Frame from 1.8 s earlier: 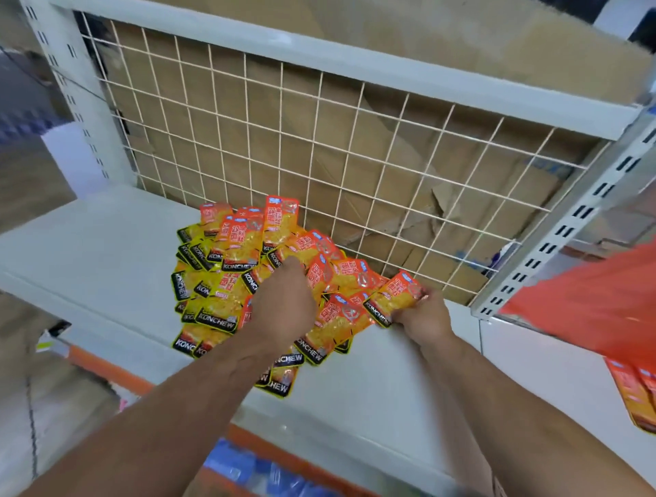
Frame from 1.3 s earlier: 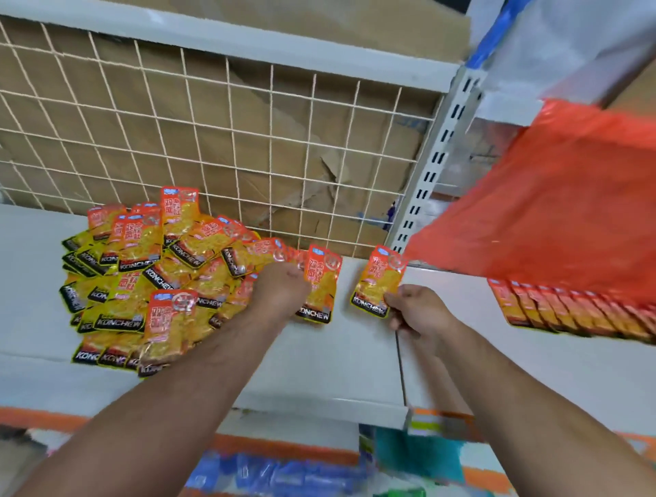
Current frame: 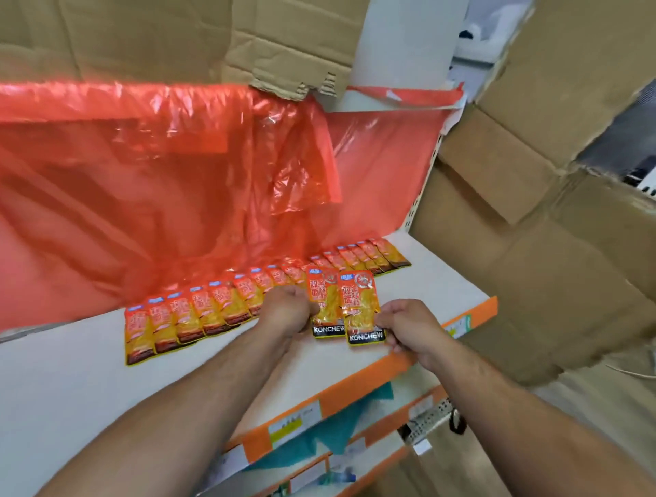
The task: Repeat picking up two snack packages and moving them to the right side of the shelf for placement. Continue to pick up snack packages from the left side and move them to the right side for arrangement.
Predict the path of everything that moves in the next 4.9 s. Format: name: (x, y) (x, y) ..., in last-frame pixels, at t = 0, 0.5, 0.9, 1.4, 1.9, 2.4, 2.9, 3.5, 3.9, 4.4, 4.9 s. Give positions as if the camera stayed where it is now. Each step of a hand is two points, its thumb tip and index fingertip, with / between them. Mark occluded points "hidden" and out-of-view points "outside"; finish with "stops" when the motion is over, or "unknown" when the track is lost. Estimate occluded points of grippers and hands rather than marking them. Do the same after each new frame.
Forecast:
red and yellow Konchew snack packet: (325, 302) (380, 256) (401, 243) stops
red and yellow Konchew snack packet: (361, 307) (406, 258) (422, 242) (414, 240) (407, 244) (413, 243) stops
left hand: (308, 303)/(310, 304) (377, 262)/(372, 256) (400, 238)/(399, 237) (395, 243)/(389, 240) (392, 242)/(376, 240) (364, 277)/(336, 259) (152, 456)/(93, 431) outside outside outside outside
right hand: (375, 317)/(379, 317) (419, 265)/(420, 266) (433, 247)/(435, 249) (424, 241)/(432, 242) (420, 240)/(425, 244) (370, 275)/(355, 250) (199, 441)/(172, 377) outside outside outside outside

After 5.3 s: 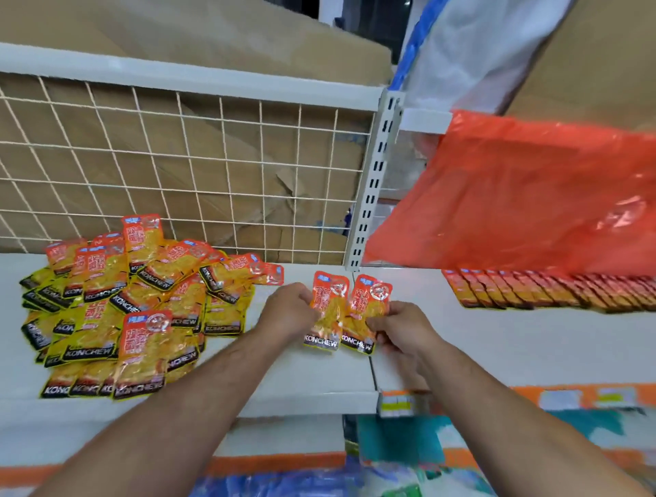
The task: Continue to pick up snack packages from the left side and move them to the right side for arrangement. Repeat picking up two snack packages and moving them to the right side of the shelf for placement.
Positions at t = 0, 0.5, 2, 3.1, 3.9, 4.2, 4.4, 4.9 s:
red and yellow Konchew snack packet: (326, 310) (468, 340) (484, 316) (481, 307) stops
red and yellow Konchew snack packet: (365, 314) (521, 345) (510, 317) (507, 306) stops
red and yellow Konchew snack packet: (174, 263) (174, 263) (174, 263) (174, 263) (174, 263) (174, 263) (174, 263) (194, 252)
left hand: (313, 314)/(307, 308) (453, 346)/(460, 344) (482, 316)/(476, 309) (489, 335)/(463, 314) (308, 335)/(280, 313) (215, 292)/(202, 281) (185, 271)/(171, 266) (171, 262)/(157, 251)
right hand: (367, 329)/(371, 325) (526, 349)/(535, 351) (515, 319)/(523, 318) (517, 325)/(508, 317) (343, 328)/(332, 304) (260, 292)/(270, 296) (232, 270)/(259, 272) (226, 271)/(263, 255)

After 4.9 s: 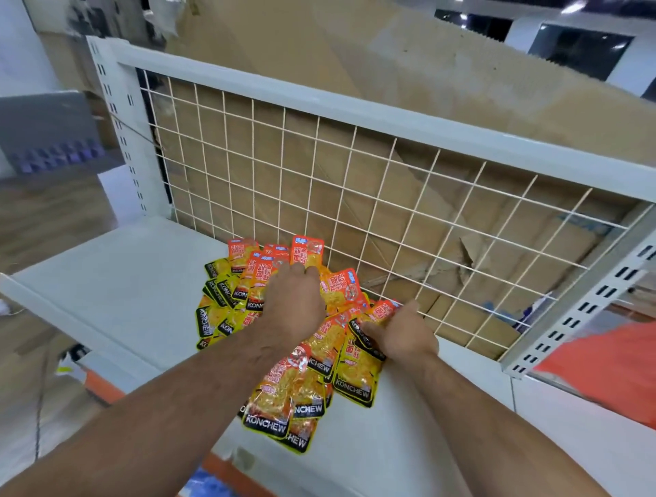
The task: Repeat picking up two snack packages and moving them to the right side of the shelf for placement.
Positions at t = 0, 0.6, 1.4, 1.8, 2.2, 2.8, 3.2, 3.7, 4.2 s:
red and yellow Konchew snack packet: (338, 288) (355, 326) (548, 478) outside outside outside outside outside outside
red and yellow Konchew snack packet: (373, 324) (395, 337) (588, 488) outside outside outside outside outside outside
left hand: (319, 295)/(310, 278) (330, 325)/(334, 314) outside outside outside outside outside outside outside
right hand: (364, 320)/(405, 315) (400, 359)/(410, 362) outside outside outside outside outside outside outside

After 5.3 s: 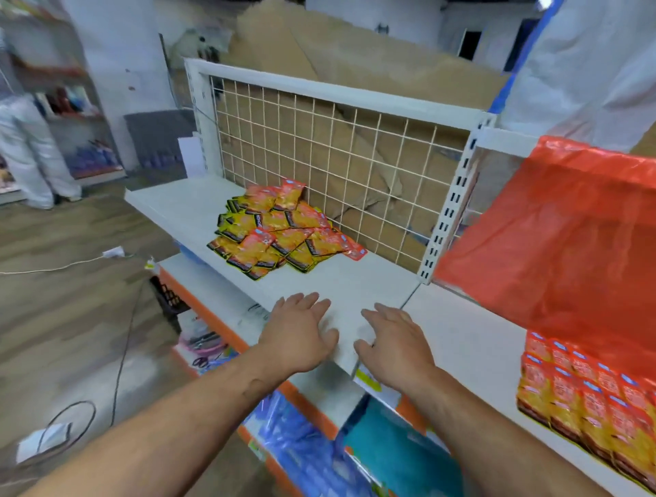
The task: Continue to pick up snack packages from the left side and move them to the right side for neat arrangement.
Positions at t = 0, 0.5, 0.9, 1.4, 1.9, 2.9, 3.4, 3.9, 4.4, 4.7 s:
red and yellow Konchew snack packet: (291, 241) (291, 241) (300, 229) (311, 216) (319, 222) (420, 413) (572, 476) (651, 443) outside outside
red and yellow Konchew snack packet: (328, 242) (328, 242) (322, 242) (329, 245) (341, 244) (458, 467) outside outside outside outside
left hand: (333, 326)/(325, 294) (298, 275)/(298, 255) (301, 234)/(304, 223) (297, 222)/(299, 210) (311, 220)/(306, 220) (407, 409)/(407, 401) (552, 470)/(552, 459) (627, 441)/(617, 426) (637, 450)/(629, 438) (643, 450)/(625, 443)
right hand: (354, 334)/(360, 304) (310, 282)/(319, 261) (315, 246)/(330, 248) (313, 239)/(343, 242) (336, 248)/(335, 248) (460, 491)/outside outside outside outside outside

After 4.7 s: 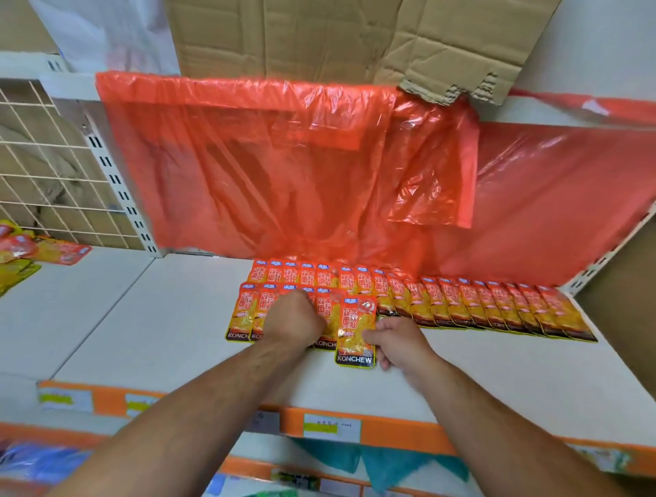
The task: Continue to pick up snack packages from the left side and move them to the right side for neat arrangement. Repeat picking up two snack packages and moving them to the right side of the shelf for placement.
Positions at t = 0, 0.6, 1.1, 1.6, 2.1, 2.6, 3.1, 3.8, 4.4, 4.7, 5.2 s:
red and yellow Konchew snack packet: (357, 330) (358, 323) (357, 320) (347, 319) stops
red and yellow Konchew snack packet: outside outside outside outside outside outside outside outside outside outside (4, 381)
red and yellow Konchew snack packet: hidden hidden hidden hidden outside outside outside outside outside outside (60, 385)
left hand: (321, 319)/(310, 320) (328, 315)/(315, 321) (318, 294)/(304, 298) (299, 308)/(304, 279) (191, 330)/(193, 299) (6, 366)/(9, 334) outside outside outside outside outside
right hand: (363, 335)/(372, 337) (363, 326)/(370, 325) (369, 324)/(376, 333) (334, 316)/(349, 303) (215, 337)/(230, 301) (42, 369)/(63, 326) outside outside outside outside (38, 394)/(31, 411)

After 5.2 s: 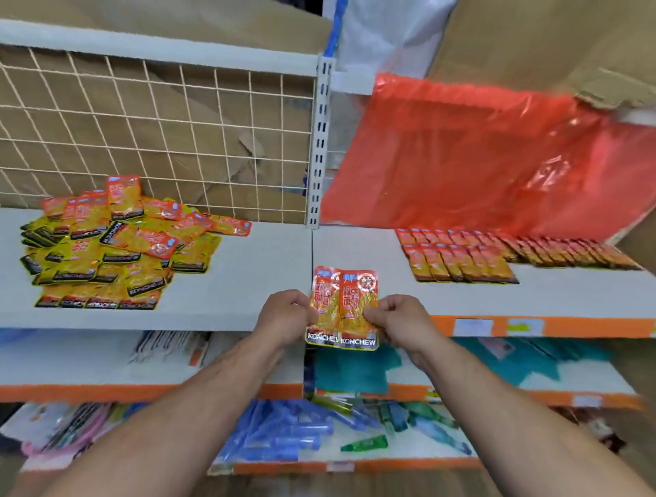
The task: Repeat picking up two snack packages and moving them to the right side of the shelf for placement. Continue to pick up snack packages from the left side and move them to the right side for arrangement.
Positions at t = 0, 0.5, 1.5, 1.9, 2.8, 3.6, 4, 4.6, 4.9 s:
red and yellow Konchew snack packet: (325, 306) (505, 328) (532, 268) (532, 268) (540, 264) (540, 258) (540, 258) (540, 258) hidden
red and yellow Konchew snack packet: (359, 309) (547, 336) (561, 275) (551, 278) (532, 271) (527, 271) (534, 264) (534, 264) hidden
left hand: (315, 317)/(312, 315) (490, 337)/(496, 336) (516, 266)/(519, 271) (515, 266)/(514, 272) (522, 258)/(508, 257) (516, 266)/(500, 258) (511, 269)/(486, 248) (449, 316)/(403, 301) (369, 343)/(322, 325)
right hand: (364, 312)/(383, 317) (564, 338)/(590, 352) (575, 270)/(588, 276) (565, 274)/(585, 277) (550, 266)/(555, 269) (544, 260)/(548, 264) (521, 272)/(505, 249) (452, 312)/(428, 287) (375, 332)/(352, 305)

